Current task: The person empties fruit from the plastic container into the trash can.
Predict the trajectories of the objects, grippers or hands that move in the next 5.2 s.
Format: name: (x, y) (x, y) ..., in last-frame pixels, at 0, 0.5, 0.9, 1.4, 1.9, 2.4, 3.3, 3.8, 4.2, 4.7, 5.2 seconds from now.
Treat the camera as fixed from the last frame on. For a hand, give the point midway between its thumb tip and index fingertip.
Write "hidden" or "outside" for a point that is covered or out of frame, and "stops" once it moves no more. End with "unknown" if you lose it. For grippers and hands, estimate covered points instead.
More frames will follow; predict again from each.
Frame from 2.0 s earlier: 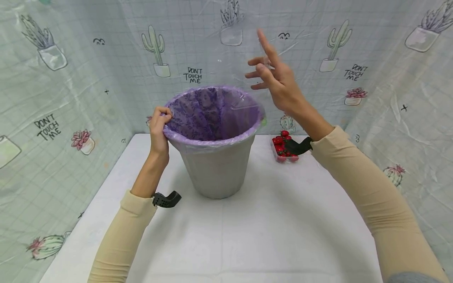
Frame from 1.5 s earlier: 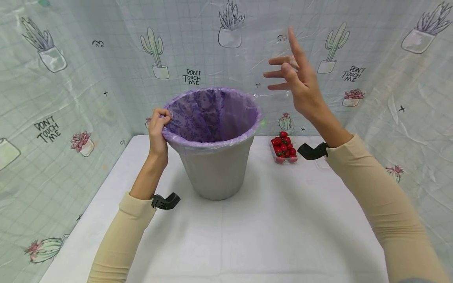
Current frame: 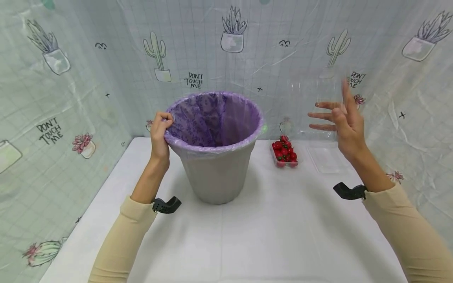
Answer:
clear plastic container: (317, 107) (317, 130) (316, 145) (314, 162) (311, 173) (308, 186) (305, 198) (298, 201) stops
right hand: (337, 96) (337, 116) (335, 130) (332, 146) (327, 158) (323, 172) (314, 182) (314, 190) (316, 184) (313, 154) (303, 147)

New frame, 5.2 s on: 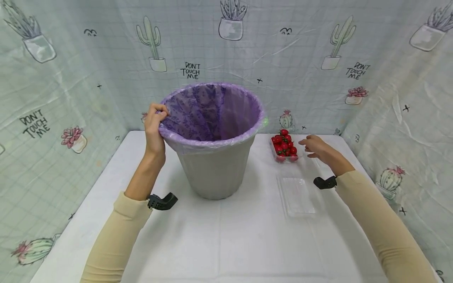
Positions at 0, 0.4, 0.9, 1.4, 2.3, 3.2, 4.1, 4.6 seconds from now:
clear plastic container: (285, 149) (285, 149) (287, 149) (288, 148) (289, 146) (293, 134) (296, 113) (296, 97)
bunch of red cherry tomatoes: (285, 145) (285, 145) (285, 146) (285, 146) (286, 144) (291, 131) (294, 110) (294, 95)
right hand: (304, 141) (301, 146) (300, 144) (298, 141) (298, 138) (302, 123) (308, 98) (309, 81)

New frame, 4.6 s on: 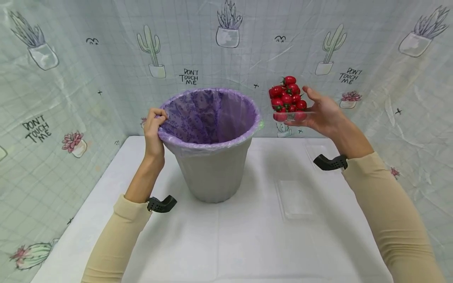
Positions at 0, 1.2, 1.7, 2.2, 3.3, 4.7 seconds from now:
clear plastic container: (290, 101) (253, 76) (244, 72) (239, 72) (235, 70) (232, 69)
bunch of red cherry tomatoes: (288, 100) (251, 76) (242, 73) (238, 73) (234, 72) (232, 74)
right hand: (302, 86) (266, 57) (259, 54) (256, 53) (251, 52) (249, 53)

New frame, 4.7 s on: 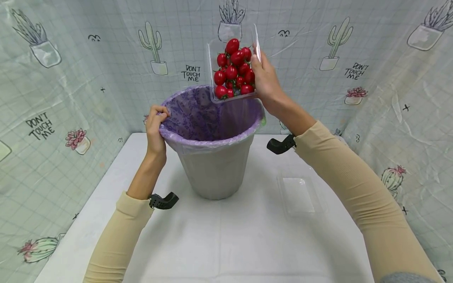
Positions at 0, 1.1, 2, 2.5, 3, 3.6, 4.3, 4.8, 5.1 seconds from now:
bunch of red cherry tomatoes: (234, 70) (233, 70) (232, 69) (232, 69) (231, 74) (230, 73) (228, 77) (231, 78) (230, 81)

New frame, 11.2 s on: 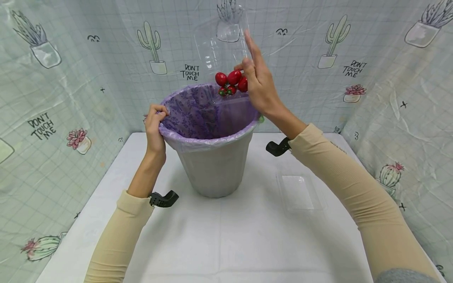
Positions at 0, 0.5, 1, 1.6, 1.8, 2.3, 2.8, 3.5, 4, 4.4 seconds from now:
clear plastic container: (225, 55) (225, 55) (225, 56) (225, 55) (225, 55) (224, 54) (224, 54) (226, 54) (226, 55) (246, 52)
bunch of red cherry tomatoes: (231, 83) (232, 82) (232, 84) (231, 82) (231, 82) (232, 82) (231, 86) (216, 104) hidden hidden
right hand: (244, 44) (244, 45) (245, 46) (246, 46) (247, 45) (246, 46) (245, 46) (248, 47) (249, 47) (268, 38)

